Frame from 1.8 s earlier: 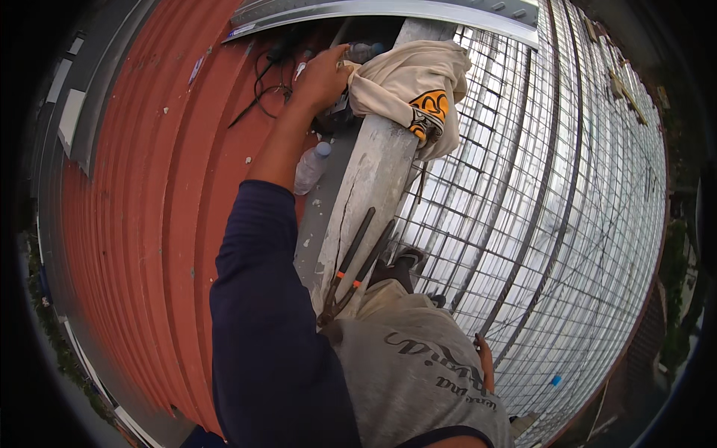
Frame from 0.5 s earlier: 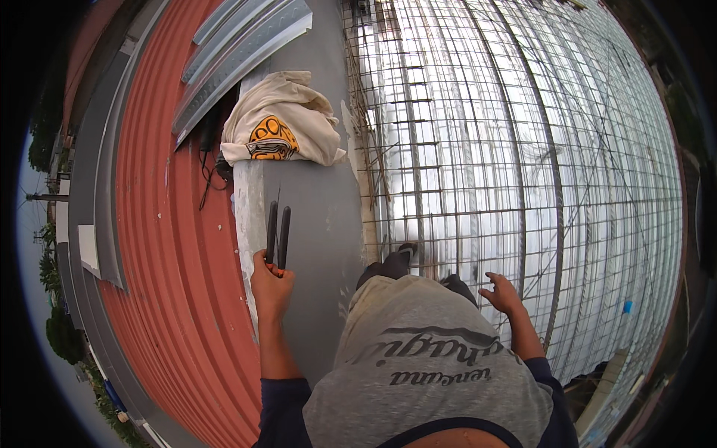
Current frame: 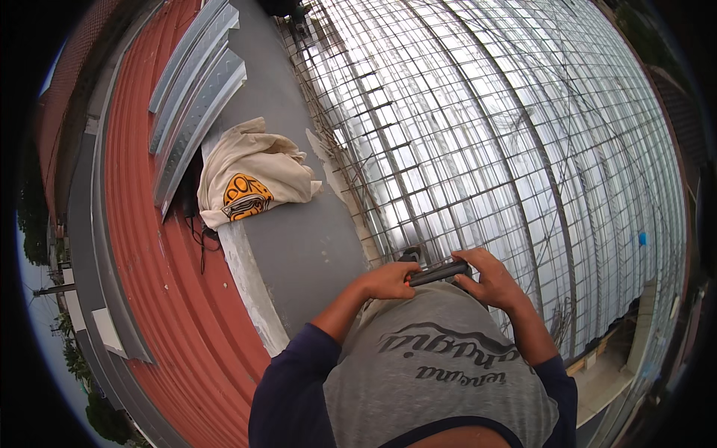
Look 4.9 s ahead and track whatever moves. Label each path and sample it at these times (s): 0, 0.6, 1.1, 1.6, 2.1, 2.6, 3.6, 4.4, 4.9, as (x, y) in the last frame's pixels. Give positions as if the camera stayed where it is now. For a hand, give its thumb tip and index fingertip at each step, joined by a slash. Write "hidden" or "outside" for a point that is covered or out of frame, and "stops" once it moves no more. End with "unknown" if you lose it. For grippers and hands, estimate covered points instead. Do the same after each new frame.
black-handled pincers with orange bands: (419, 278) (424, 290) (421, 269) (388, 230) (402, 257) (404, 263) (432, 251) (451, 257) (448, 257)
left hand: (411, 294)/(418, 276) (411, 295)/(426, 282) (417, 286)/(434, 260) (395, 247)/(400, 229) (409, 273)/(412, 271) (404, 274)/(405, 269) (434, 263)/(431, 259) (450, 267)/(450, 260) (443, 270)/(451, 259)
right hand: (463, 279)/(457, 254) (468, 287)/(468, 285) (470, 297)/(469, 296) (483, 295)/(486, 295) (481, 295)/(482, 296) (480, 290)/(482, 291) (472, 287)/(473, 285) (484, 275)/(481, 271) (472, 293)/(473, 289)

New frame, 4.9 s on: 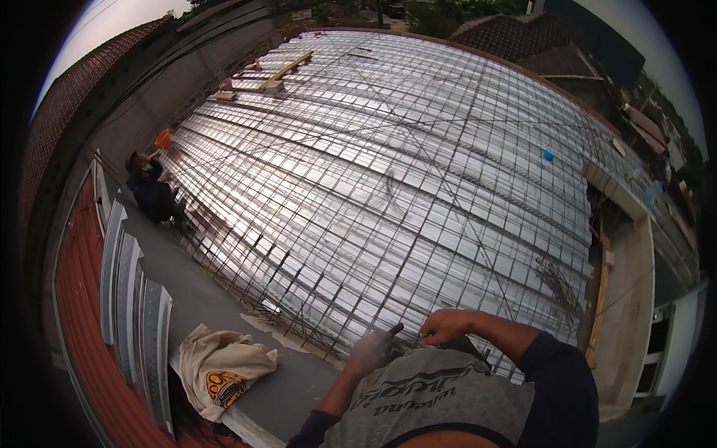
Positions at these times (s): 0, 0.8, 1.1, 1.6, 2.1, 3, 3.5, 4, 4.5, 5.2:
black-handled pincers with orange bands: (390, 335) (389, 339) (376, 336) (358, 343) (368, 333) (366, 323) (434, 326) (497, 317) (547, 346) (514, 296)
left hand: (391, 346)/(391, 335) (389, 349)/(388, 340) (389, 349)/(383, 348) (369, 351)/(371, 353) (379, 344)/(376, 347) (373, 335)/(370, 329) (434, 331)/(436, 326) (368, 349)/(357, 327) (305, 440)/(276, 443) (322, 414)/(308, 421)
right hand: (424, 342)/(426, 339) (418, 332)/(421, 331) (422, 328)/(426, 327) (415, 331)/(415, 328) (405, 339)/(403, 335) (436, 327)/(438, 324) (446, 343)/(446, 330) (506, 332)/(508, 332) (543, 338)/(544, 341) (518, 304)/(521, 310)

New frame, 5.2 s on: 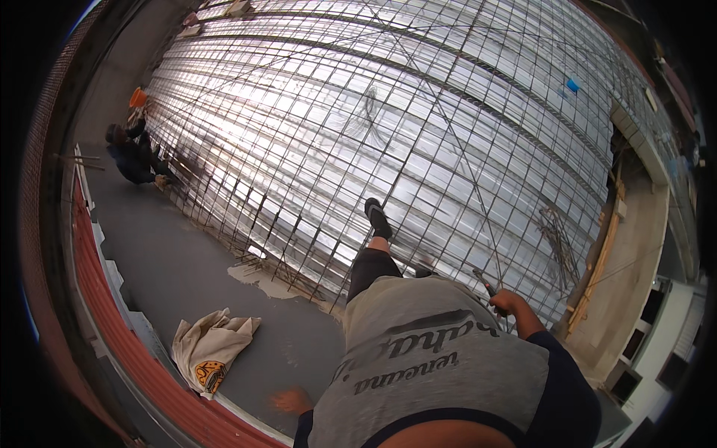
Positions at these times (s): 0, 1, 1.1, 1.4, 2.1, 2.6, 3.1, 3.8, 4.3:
black-handled pincers with orange bands: (491, 290) (421, 107) (410, 110) (392, 148) (385, 154) (384, 164) (388, 172) stops
bundle of thin tie wires: (371, 112) (371, 112) (371, 112) (371, 112) (355, 109) (333, 126) (345, 94) (338, 149) (339, 137)
left hand: (288, 388)/(279, 391) (324, 143)/(320, 145) (336, 139)/(332, 141) (361, 122)/(351, 121) (357, 111)/(356, 111) (337, 123)/(337, 127) (349, 88)/(349, 92) (342, 152)/(338, 150) (343, 137)/(342, 141)
right hand: (491, 304)/(494, 308) (422, 114)/(420, 119) (409, 118)/(407, 123) (390, 152)/(389, 157) (386, 152)/(385, 159) (386, 167)/(386, 172) (391, 175)/(393, 180) (392, 167)/(393, 173) (393, 175)/(394, 181)

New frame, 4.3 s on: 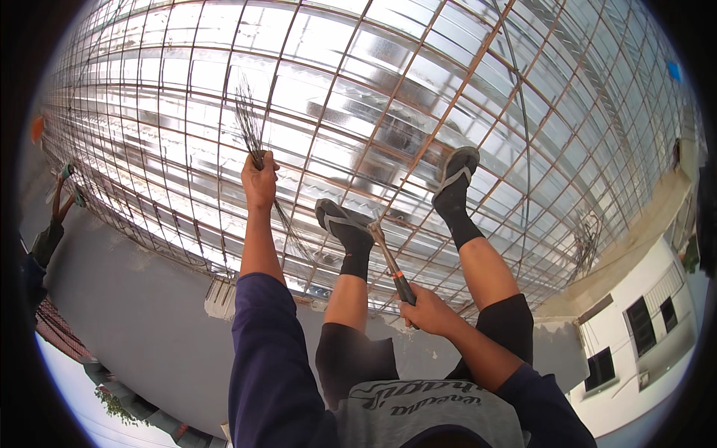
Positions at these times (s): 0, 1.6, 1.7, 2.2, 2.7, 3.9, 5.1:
black-handled pincers with orange bands: (393, 268) (696, 260) hidden hidden hidden hidden hidden
left hand: (270, 152)/(271, 158) (31, 202)/(49, 194) unknown
right hand: (401, 304)/(403, 303) (688, 307)/(680, 307) unknown

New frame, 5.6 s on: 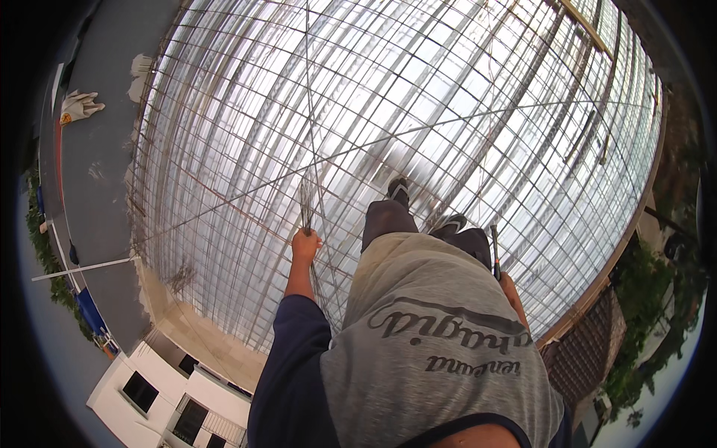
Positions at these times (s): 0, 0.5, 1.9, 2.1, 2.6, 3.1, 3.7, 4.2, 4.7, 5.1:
black-handled pincers with orange bands: (496, 258) (512, 267) (474, 181) (446, 170) (428, 162) stops
bundle of thin tie wires: (307, 224) (306, 229) (304, 132) (331, 108) (366, 93) (380, 96) stops
left hand: (313, 231)/(313, 233) (314, 236)/(314, 237) (320, 132)/(311, 127) (342, 111)/(337, 101) (367, 95)/(369, 92) (415, 113)/(412, 112) (423, 132)/(417, 137) (422, 120)/(420, 119) stops
right hand: (490, 282)/(496, 279) (509, 298)/(505, 294) (484, 194)/(490, 185) (456, 181)/(460, 171) (439, 171)/(441, 161) (436, 144)/(440, 146) (428, 143)/(427, 144) (425, 142)/(422, 141) (422, 136)/(419, 136) (420, 136)/(418, 137)

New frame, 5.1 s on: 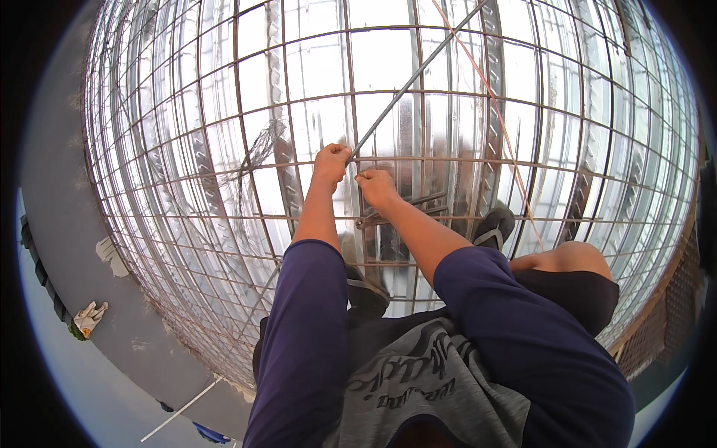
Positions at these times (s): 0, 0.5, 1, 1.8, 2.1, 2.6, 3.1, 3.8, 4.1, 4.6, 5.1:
black-handled pincers with orange bands: (402, 212) (402, 212) (402, 212) (402, 212) (402, 212) (402, 212) (417, 205) (343, 181) (372, 157) (377, 181) (390, 192)
single piece of tie wire: (354, 167) (354, 161) (355, 162) (361, 159) (362, 149) (360, 160) (379, 142) (347, 162) (362, 156) (360, 159) hidden
left hand: (350, 150)/(347, 152) (343, 146)/(340, 149) (347, 148)/(345, 149) (356, 164)/(357, 154) (362, 157)/(358, 153) (353, 158)/(354, 152) (388, 147)/(393, 148) (355, 173)/(357, 168) (377, 160)/(379, 150) (366, 166)/(375, 159) (397, 171)/(390, 147)
right hand: (358, 177)/(359, 179) (359, 170)/(361, 176) (360, 171)/(363, 175) (364, 166)/(373, 167) (363, 137)/(372, 135) (376, 153)/(375, 164) (432, 212)/(430, 184) (383, 173)/(363, 153) (407, 153)/(405, 142) (401, 186)/(416, 182) (398, 190)/(409, 192)

